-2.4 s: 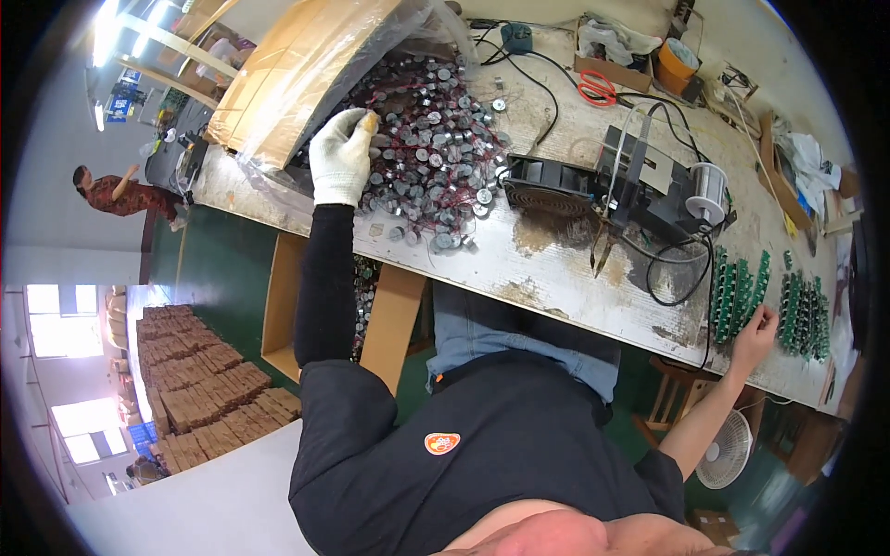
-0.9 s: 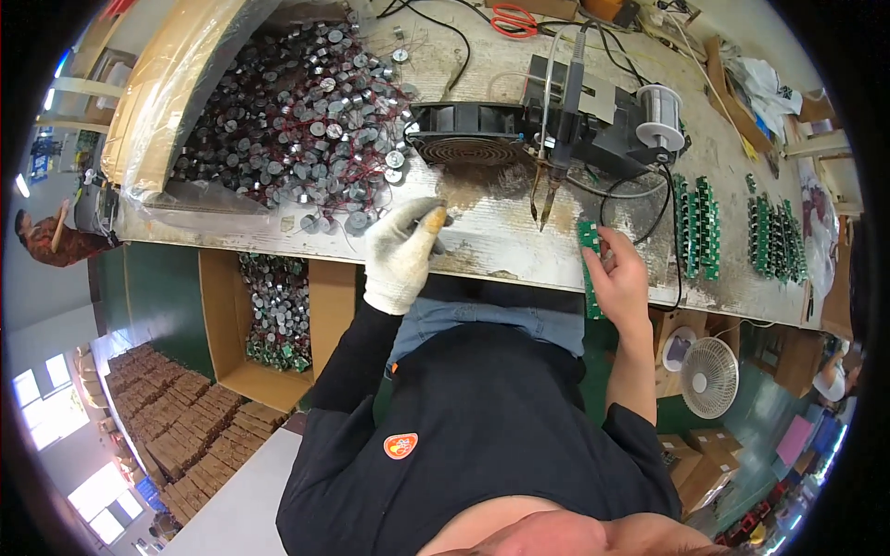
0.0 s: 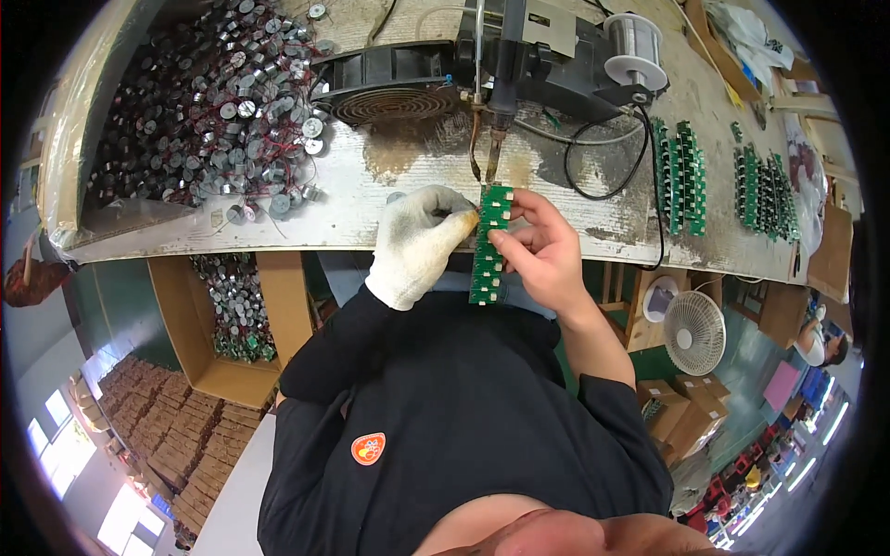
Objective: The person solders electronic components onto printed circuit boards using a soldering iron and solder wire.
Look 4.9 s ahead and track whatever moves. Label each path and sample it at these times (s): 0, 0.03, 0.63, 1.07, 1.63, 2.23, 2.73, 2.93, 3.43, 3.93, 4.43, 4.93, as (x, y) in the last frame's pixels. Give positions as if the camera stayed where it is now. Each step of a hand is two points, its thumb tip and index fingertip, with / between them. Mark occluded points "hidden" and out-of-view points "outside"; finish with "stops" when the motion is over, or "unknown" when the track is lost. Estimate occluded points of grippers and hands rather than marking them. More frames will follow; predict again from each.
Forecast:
green circuit board strip: (489, 245) (489, 246) (492, 242) (489, 246) (491, 246) (488, 248) (510, 226) (508, 226) (506, 227) (506, 227) (498, 228) (494, 229)
round silver buzzer with wires: (395, 199) (395, 200) (398, 199) (400, 197) (396, 198) (392, 198) (378, 212) (378, 212) (378, 212) (378, 212) (378, 212) (419, 185)
left hand: (469, 214)/(470, 213) (468, 214)/(470, 213) (468, 209)/(469, 207) (469, 210)/(469, 214) (469, 201)/(469, 208) (469, 203)/(467, 208) (332, 201)/(297, 187) (347, 195)/(317, 191) (343, 195)/(316, 194) (337, 189)/(327, 181) (438, 213)/(436, 209) (475, 214)/(471, 211)
right hand: (496, 240)/(502, 198) (497, 240)/(502, 198) (498, 235)/(506, 194) (496, 240)/(503, 199) (498, 240)/(506, 198) (494, 242)/(505, 199) (511, 222)/(526, 175) (504, 229)/(524, 173) (503, 231)/(522, 176) (504, 230)/(523, 176) (498, 235)/(517, 175) (495, 239)/(512, 177)

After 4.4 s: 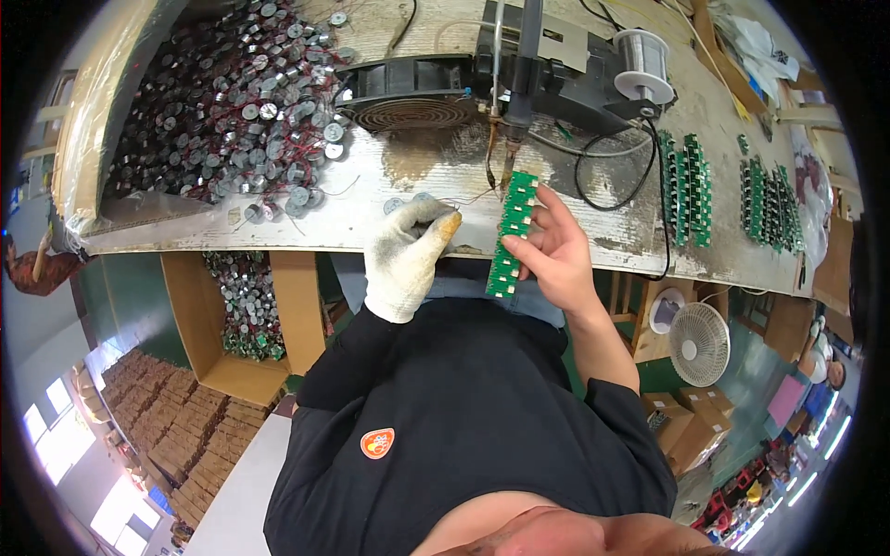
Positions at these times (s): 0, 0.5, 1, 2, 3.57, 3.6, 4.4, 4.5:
round silver buzzer with wires: (394, 207) (439, 191) (438, 184) (437, 184) (421, 180) stops
left hand: (454, 218)/(452, 215) (489, 221)/(485, 218) (488, 215)/(486, 214) (486, 209)/(486, 211) (322, 201)/(300, 192) (321, 198)/(298, 191) (358, 221)/(362, 211) (361, 213)/(363, 203)

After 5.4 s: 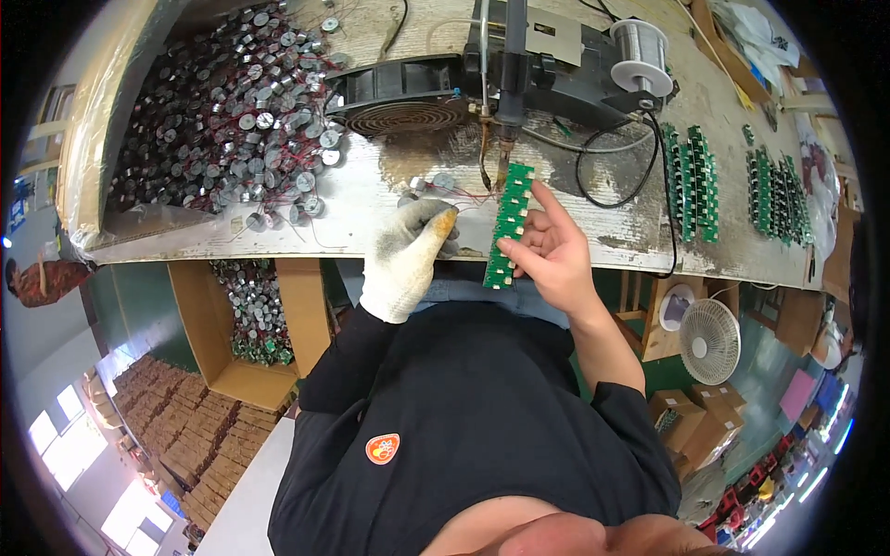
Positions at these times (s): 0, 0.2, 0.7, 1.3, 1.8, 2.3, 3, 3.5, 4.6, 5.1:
green circuit board strip: (509, 227) (506, 226) (505, 226) (508, 217) (511, 219) (507, 218) (506, 222) (506, 221) (519, 206) (514, 204)
left hand: (449, 216)/(456, 216) (467, 217)/(469, 216) (474, 213)/(473, 210) (472, 206)/(469, 206) (477, 208)/(474, 208) (471, 204)/(470, 204) (477, 210)/(477, 206) (478, 207)/(478, 206) (339, 212)/(329, 205) (412, 220)/(407, 206)
right hand: (506, 247)/(530, 181) (503, 247)/(526, 183) (502, 249)/(528, 182) (503, 243)/(533, 175) (505, 244)/(535, 177) (503, 243)/(533, 175) (503, 247)/(531, 178) (502, 247)/(531, 178) (515, 225)/(544, 168) (508, 236)/(535, 175)

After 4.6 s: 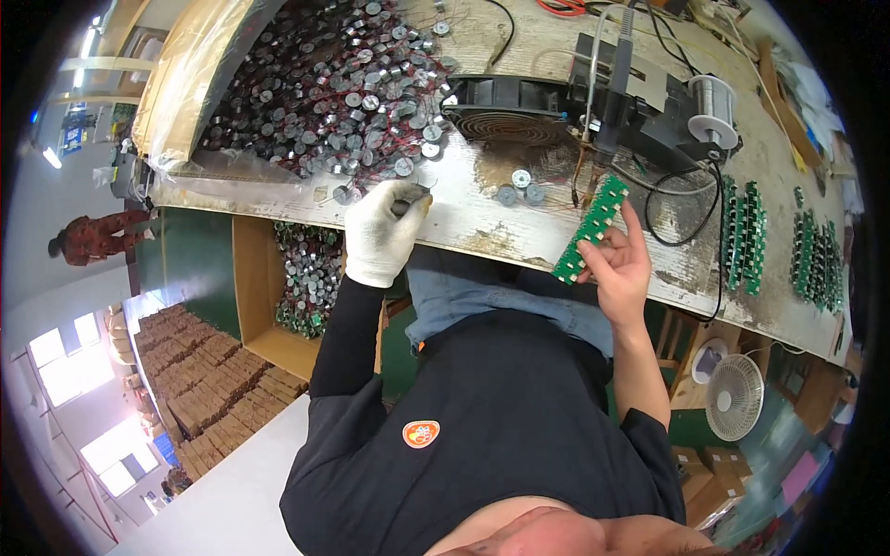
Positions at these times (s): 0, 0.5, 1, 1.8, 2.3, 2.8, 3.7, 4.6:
left hand: (427, 202)/(419, 194) (497, 222)/(494, 209) (548, 232)/(544, 231) (558, 220)/(560, 224) (557, 223)/(556, 227) (562, 225)/(557, 227) (501, 213)/(486, 198) (455, 186)/(442, 172)

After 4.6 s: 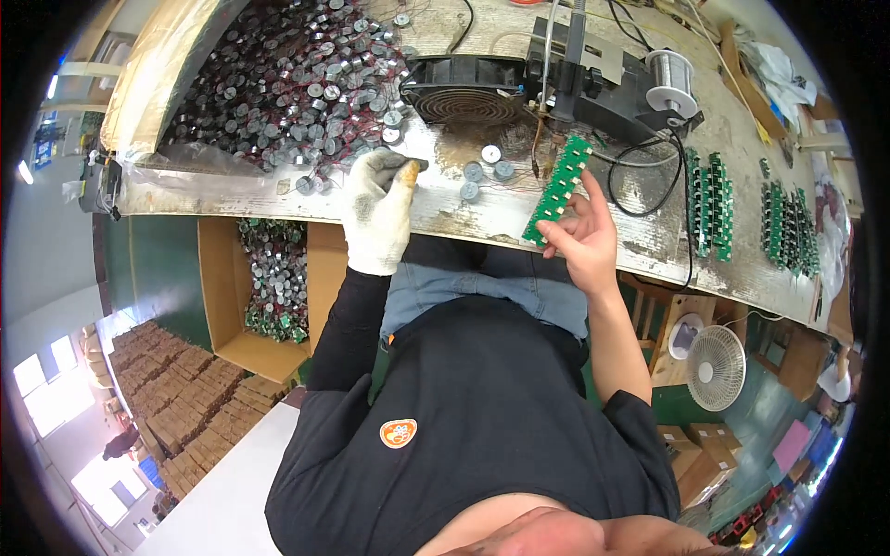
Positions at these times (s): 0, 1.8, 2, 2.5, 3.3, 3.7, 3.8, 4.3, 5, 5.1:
round silver buzzer with wires: (503, 171) (516, 156) stops
round silver buzzer with wires: (473, 171) (486, 156) (486, 148) stops
left hand: (414, 167)/(401, 155) (518, 195)/(512, 194) (515, 200)/(509, 197) (515, 204)/(508, 201) (512, 205)/(506, 203) (475, 211)/(463, 172) (434, 196)/(418, 171) (406, 169)/(384, 160) (448, 178)/(449, 167) (464, 184)/(466, 174)

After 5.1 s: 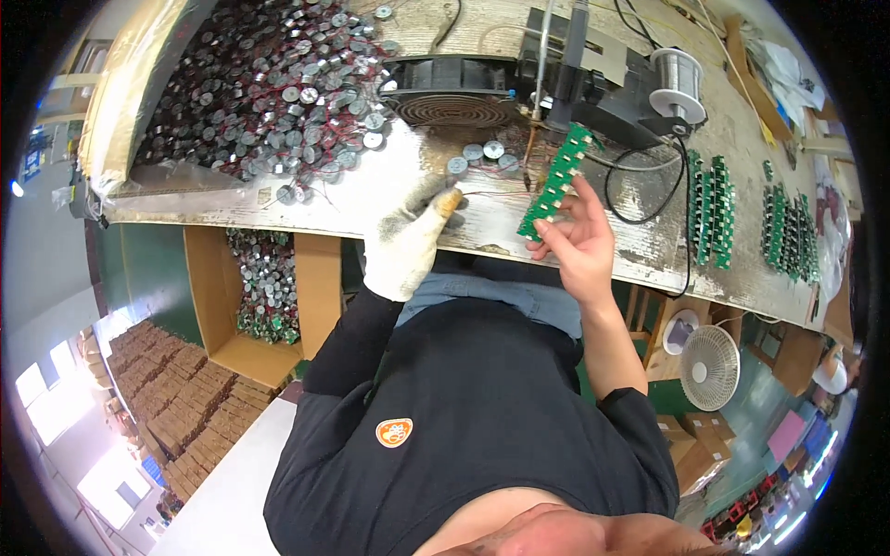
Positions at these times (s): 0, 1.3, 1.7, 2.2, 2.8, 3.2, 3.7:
round silver buzzer with wires: (473, 153) (485, 148) (492, 146) stops
round silver buzzer with wires: (458, 165) (470, 165) (479, 164) stops
left hand: (451, 194)/(453, 181) (503, 207)/(504, 204) (505, 203)/(510, 201) (506, 206)/(505, 200) (512, 209)/(511, 205) (517, 207)/(517, 204) (483, 209)/(478, 198)

